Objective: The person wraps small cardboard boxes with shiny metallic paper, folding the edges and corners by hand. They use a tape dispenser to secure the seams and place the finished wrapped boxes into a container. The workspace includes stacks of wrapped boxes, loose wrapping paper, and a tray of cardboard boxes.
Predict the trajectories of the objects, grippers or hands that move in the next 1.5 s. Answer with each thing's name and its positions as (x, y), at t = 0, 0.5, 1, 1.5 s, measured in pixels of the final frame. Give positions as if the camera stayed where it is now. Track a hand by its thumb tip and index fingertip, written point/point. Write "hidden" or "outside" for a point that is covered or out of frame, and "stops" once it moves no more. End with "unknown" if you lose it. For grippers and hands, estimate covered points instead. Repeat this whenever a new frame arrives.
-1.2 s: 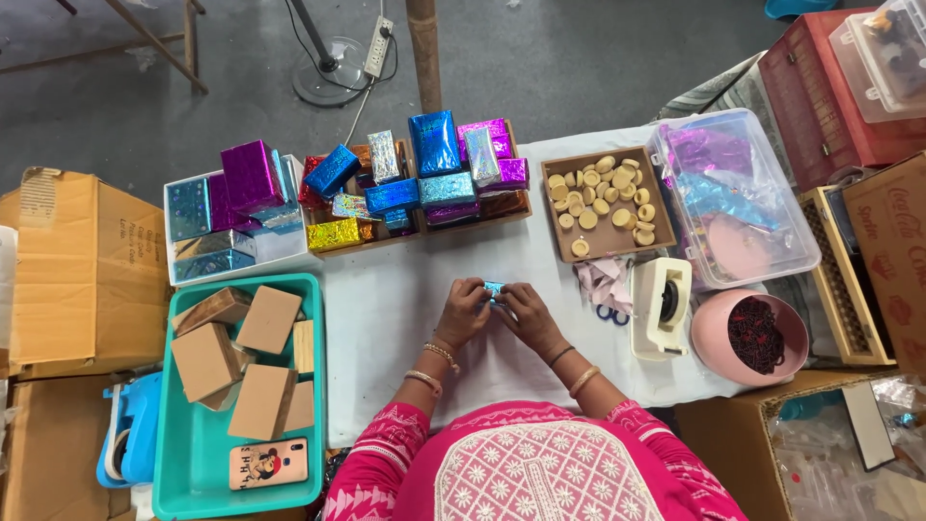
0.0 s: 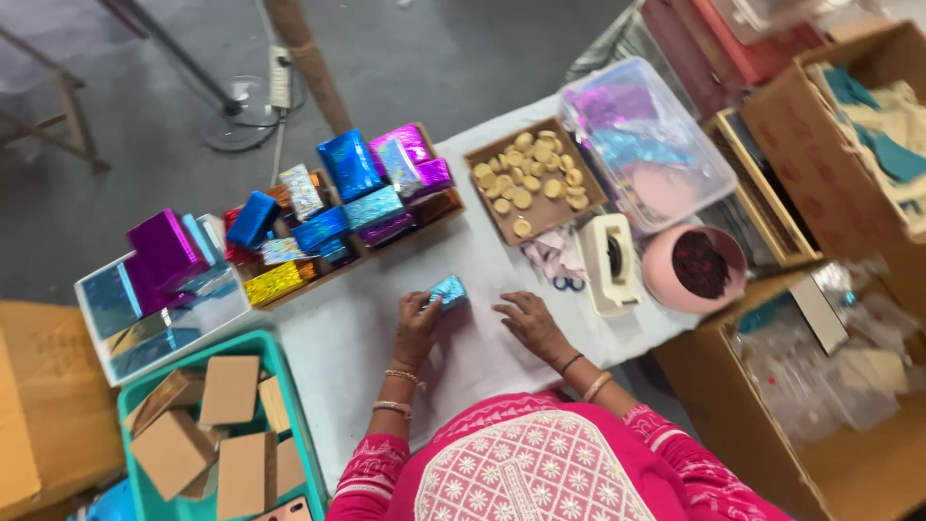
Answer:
right hand: (505, 323)/(496, 306) (638, 294)/(640, 288) (627, 291)/(635, 293) (633, 299)/(637, 298)

